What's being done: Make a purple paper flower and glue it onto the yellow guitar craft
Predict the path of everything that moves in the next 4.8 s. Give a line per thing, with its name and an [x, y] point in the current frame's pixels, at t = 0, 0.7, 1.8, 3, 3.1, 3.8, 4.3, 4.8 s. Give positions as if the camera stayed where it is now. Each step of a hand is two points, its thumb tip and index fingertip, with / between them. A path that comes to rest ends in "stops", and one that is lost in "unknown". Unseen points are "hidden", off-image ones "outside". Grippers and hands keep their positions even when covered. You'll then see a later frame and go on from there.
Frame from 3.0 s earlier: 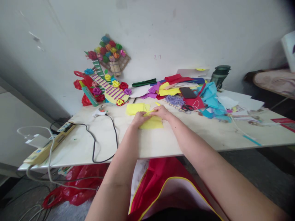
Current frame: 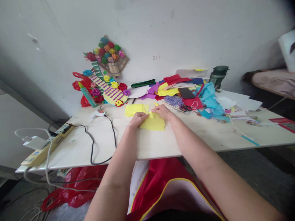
yellow crepe paper sheet: [153, 122] [152, 124] [150, 116] [149, 118] [149, 118] [148, 119] stops
left hand: [150, 115]/[146, 120] [150, 115]/[148, 118] [147, 111]/[145, 114] [143, 110]/[142, 113] stops
right hand: [151, 110]/[154, 113] [150, 112]/[153, 115] [151, 107]/[151, 108] [149, 111]/[153, 113] [149, 111]/[151, 112] [152, 112]/[148, 111] [153, 113]/[148, 112] [152, 114]/[147, 114]

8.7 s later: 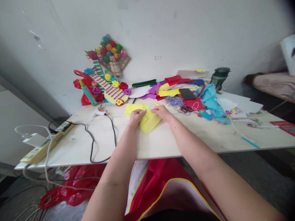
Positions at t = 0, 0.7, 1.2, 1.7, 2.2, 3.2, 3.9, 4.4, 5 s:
yellow crepe paper sheet: [149, 122] [149, 121] [149, 120] [149, 120] [149, 119] [149, 116] [148, 112] [150, 116] [149, 116]

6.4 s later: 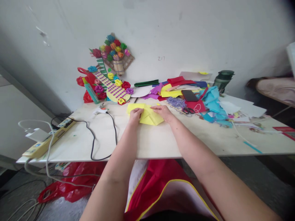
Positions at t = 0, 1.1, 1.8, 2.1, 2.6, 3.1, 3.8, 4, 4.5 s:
left hand: [144, 110]/[142, 112] [143, 108]/[140, 113] [144, 109]/[143, 113] [146, 109]/[143, 113] [148, 110]/[145, 114] [150, 112]/[145, 114] [149, 111]/[145, 112] stops
right hand: [153, 111]/[151, 108] [156, 113]/[150, 113] [154, 112]/[151, 114] [151, 111]/[151, 111] [150, 113]/[153, 115] [150, 114]/[152, 116] [150, 113]/[152, 115] stops

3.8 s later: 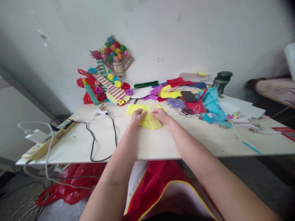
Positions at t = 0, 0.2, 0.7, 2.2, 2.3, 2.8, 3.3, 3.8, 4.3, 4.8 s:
yellow crepe paper sheet: [150, 121] [151, 121] [149, 120] [144, 112] [145, 111] [149, 111] [149, 114] stops
left hand: [148, 112]/[145, 113] [149, 112]/[146, 114] [148, 111]/[146, 114] [137, 106]/[138, 108] [138, 106]/[139, 108] [144, 110]/[142, 111] [145, 110]/[142, 114] [146, 111]/[143, 114] [146, 111]/[145, 113] [146, 112]/[145, 113]
right hand: [150, 114]/[151, 116] [149, 115]/[151, 116] [150, 113]/[152, 115] [149, 112]/[150, 115] [147, 114]/[149, 116] [153, 110]/[153, 111] [153, 111]/[155, 112] [154, 110]/[155, 111] stops

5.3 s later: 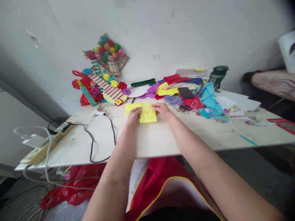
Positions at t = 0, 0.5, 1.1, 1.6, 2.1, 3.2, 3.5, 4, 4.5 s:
yellow crepe paper sheet: [148, 114] [148, 115] [147, 115] [148, 115] [148, 115] [148, 118] [149, 119] [149, 120] [148, 117]
right hand: [152, 109]/[150, 107] [153, 108]/[151, 108] [149, 111]/[149, 107] [150, 108]/[152, 111] stops

